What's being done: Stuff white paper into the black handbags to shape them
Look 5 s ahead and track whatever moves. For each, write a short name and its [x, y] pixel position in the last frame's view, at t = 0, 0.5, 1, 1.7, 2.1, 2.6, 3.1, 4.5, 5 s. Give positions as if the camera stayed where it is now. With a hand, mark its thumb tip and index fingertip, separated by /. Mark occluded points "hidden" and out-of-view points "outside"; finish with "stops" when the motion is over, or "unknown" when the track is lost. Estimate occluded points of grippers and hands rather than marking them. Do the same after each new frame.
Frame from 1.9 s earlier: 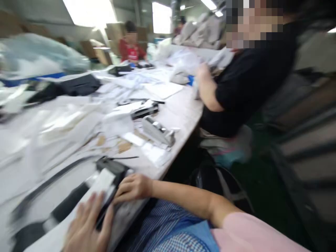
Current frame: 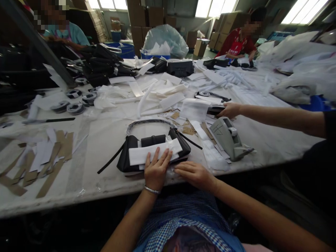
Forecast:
narrow white wrapping strip: [170, 146] [172, 150] [175, 178] [173, 151] [172, 154] [174, 153] [176, 154] [173, 153] [174, 158]
small piece of clear tape: hidden hidden hidden hidden hidden hidden [237, 137] [193, 157] hidden
right hand: [180, 175]/[174, 169] [175, 172]/[170, 170] [184, 184]/[176, 187] [174, 149]/[172, 151] [171, 149]/[173, 150] [222, 140]/[220, 135] [235, 133]/[236, 137] [188, 162]/[190, 160] [174, 157]/[174, 153]

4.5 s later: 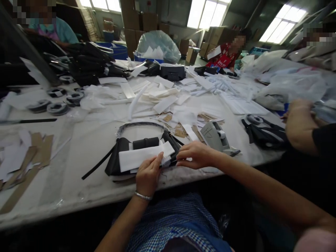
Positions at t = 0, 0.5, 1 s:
right hand: [179, 165]/[181, 163] [165, 160]/[165, 156] [165, 159]/[164, 151]

